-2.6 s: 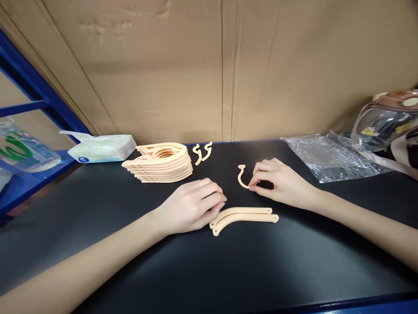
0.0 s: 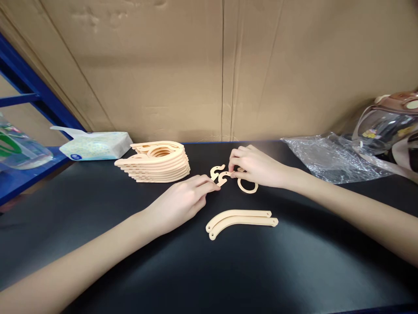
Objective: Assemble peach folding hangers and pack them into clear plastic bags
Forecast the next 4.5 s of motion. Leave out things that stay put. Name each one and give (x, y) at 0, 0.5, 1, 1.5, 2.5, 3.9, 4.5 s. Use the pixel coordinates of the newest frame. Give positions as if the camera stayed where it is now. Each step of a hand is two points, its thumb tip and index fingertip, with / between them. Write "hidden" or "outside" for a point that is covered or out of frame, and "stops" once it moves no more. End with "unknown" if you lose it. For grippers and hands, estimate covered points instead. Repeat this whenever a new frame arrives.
peach hanger hook: (241, 187) (241, 187) (241, 187) (241, 187) (240, 184) (258, 164) (255, 165)
long peach hanger arm: (242, 221) (242, 221) (242, 221) (242, 221) (242, 221) (245, 221) (251, 236)
left hand: (206, 193)/(221, 191) (209, 190)/(224, 188) (203, 191)/(223, 185) (206, 189)/(219, 183) (202, 185)/(214, 182) (227, 233)/(220, 231) (226, 228)/(223, 226)
right hand: (230, 173)/(233, 176) (229, 175)/(232, 178) (225, 176)/(220, 172) (228, 177)/(224, 175) (254, 180)/(240, 177) (254, 175)/(256, 181) (251, 177)/(255, 183)

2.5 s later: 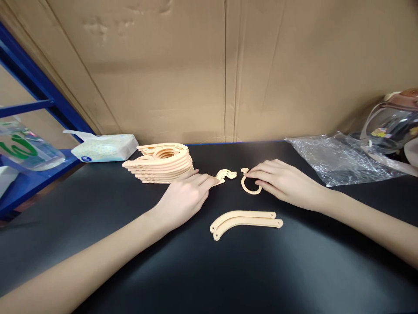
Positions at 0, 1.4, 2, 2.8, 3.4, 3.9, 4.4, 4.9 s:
peach hanger hook: (244, 185) (261, 165) (259, 166) (256, 168) (255, 171) (256, 172) (254, 171) (256, 168)
long peach hanger arm: (246, 222) (249, 221) (256, 237) (219, 188) (227, 197) (218, 200) (221, 197) (224, 196)
left hand: (207, 186)/(218, 183) (232, 233)/(225, 231) (230, 228)/(227, 226) (224, 191)/(223, 194) (232, 200)/(232, 200) (225, 203)/(227, 200) (228, 200)/(231, 198) (231, 201)/(236, 194)
right hand: (258, 181)/(244, 178) (258, 176)/(260, 182) (255, 178)/(259, 184) (252, 181)/(254, 185) (248, 189)/(246, 191) (248, 189)/(243, 189) (247, 186)/(248, 187) (250, 181)/(249, 174)

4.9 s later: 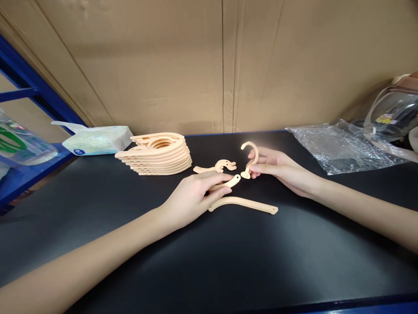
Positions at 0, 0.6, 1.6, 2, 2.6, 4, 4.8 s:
peach hanger hook: (255, 154) (252, 155) (250, 159) (253, 158) (254, 158) (252, 161) (230, 154)
long peach hanger arm: (222, 186) (226, 188) (229, 188) (230, 187) (232, 188) (232, 187) (211, 188)
left hand: (229, 189)/(234, 183) (230, 192)/(236, 184) (229, 191)/(234, 185) (230, 191)/(234, 184) (231, 192)/(237, 183) (231, 191)/(236, 183) (219, 191)/(224, 179)
right hand: (249, 168)/(249, 161) (248, 170)/(243, 161) (244, 174)/(243, 162) (244, 175)/(245, 160) (246, 174)/(243, 148) (244, 175)/(241, 152) (241, 189)/(240, 179)

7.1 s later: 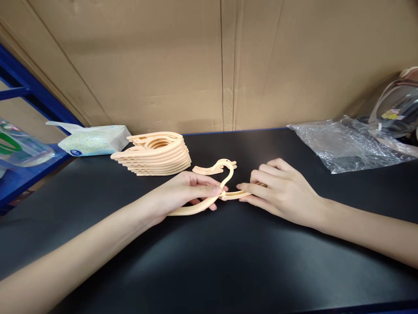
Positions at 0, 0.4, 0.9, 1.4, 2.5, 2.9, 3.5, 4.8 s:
peach hanger hook: (231, 169) (230, 169) (229, 166) (232, 167) (238, 170) (236, 172) (243, 180) (243, 166)
long peach hanger arm: (195, 209) (195, 209) (196, 209) (197, 205) (199, 208) (202, 207) (209, 204) (230, 208)
long peach hanger arm: (242, 194) (240, 198) (240, 200) (242, 201) (243, 201) (246, 198) (249, 188) (251, 167)
left hand: (226, 190)/(228, 194) (228, 190)/(227, 196) (227, 192)/(227, 198) (227, 193)/(227, 197) (226, 196)/(228, 202) (227, 195)/(228, 200) (230, 211)/(220, 208) (233, 215)/(241, 198)
right hand: (244, 194)/(242, 189) (244, 197)/(243, 191) (243, 204)/(243, 195) (244, 205)/(245, 198) (243, 206)/(243, 200) (243, 205)/(246, 199) (240, 205)/(247, 182) (250, 180)/(252, 182)

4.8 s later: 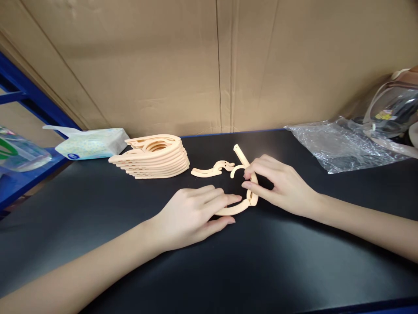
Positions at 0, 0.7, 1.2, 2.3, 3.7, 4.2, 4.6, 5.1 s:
peach hanger hook: (240, 168) (247, 181) (246, 183) (246, 172) (250, 171) stops
long peach hanger arm: (229, 211) (248, 201) (248, 201) (246, 200) (246, 189) stops
long peach hanger arm: (249, 169) (246, 173) (240, 177) (253, 162) stops
small peach hanger end piece: (213, 174) (213, 174) (213, 174) (213, 174) (211, 176) (215, 195) (212, 211) (216, 189)
left hand: (232, 217)/(239, 201) (228, 205)/(232, 199) (228, 206)/(230, 202) (226, 206)/(226, 205) (199, 188)/(209, 182) (217, 196)/(209, 197) (220, 205)/(211, 201) (221, 193)/(212, 198)
right hand: (248, 183)/(250, 184) (257, 174)/(248, 175) (249, 181)/(248, 182) (244, 203)/(247, 198) (244, 193)/(249, 194) (245, 194)/(245, 194) (245, 194)/(246, 194) (250, 193)/(252, 198)

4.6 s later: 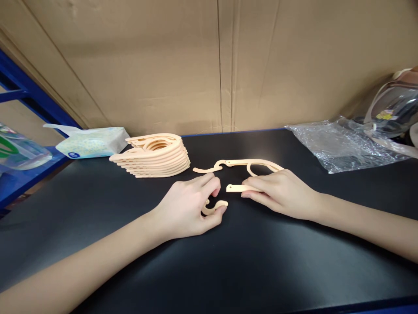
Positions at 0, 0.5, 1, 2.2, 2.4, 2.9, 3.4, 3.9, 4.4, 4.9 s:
peach hanger hook: (250, 170) (251, 170) (250, 171) (247, 173) (247, 172) (249, 172) (247, 175) (245, 178) (246, 176) (244, 180)
long peach hanger arm: (247, 188) (248, 189) (248, 190) (246, 203) stops
long peach hanger arm: (252, 161) (254, 161) (255, 162) (253, 162) (253, 162) (253, 160) (254, 163) (251, 170) (252, 166) (250, 171)
small peach hanger end piece: (212, 209) (217, 187) (222, 191) (219, 204) (219, 203) (219, 202) (221, 204) stops
left hand: (220, 203)/(212, 200) (222, 192)/(213, 196) (224, 196)/(218, 200) (229, 217)/(208, 212) (231, 213)/(208, 211) (230, 210)/(209, 213) (228, 211)/(211, 211) (229, 212)/(210, 207) stops
right hand: (246, 193)/(247, 193) (250, 191)/(252, 197) (251, 193)/(253, 199) (247, 208)/(247, 201) (247, 206)/(247, 200) (247, 205)/(244, 199) (249, 207)/(238, 197) (249, 207)/(241, 204) (248, 206)/(240, 199) (248, 208)/(240, 206)

